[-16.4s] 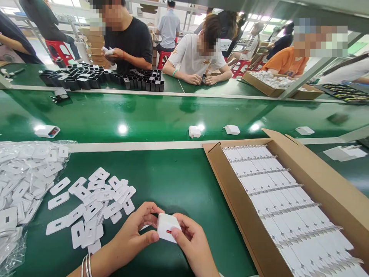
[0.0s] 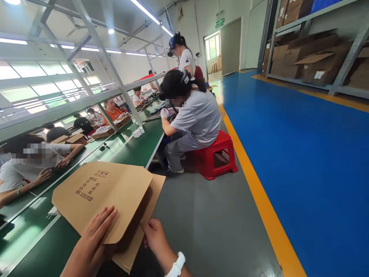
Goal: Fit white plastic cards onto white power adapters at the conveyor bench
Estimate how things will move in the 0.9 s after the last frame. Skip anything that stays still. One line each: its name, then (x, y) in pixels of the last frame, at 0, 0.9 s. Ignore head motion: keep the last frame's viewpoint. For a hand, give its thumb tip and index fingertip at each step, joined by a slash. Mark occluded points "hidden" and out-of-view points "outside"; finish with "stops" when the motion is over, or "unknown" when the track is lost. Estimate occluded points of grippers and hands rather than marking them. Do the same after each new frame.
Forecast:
left hand: (106, 234)/(116, 211) (120, 224)/(120, 212)

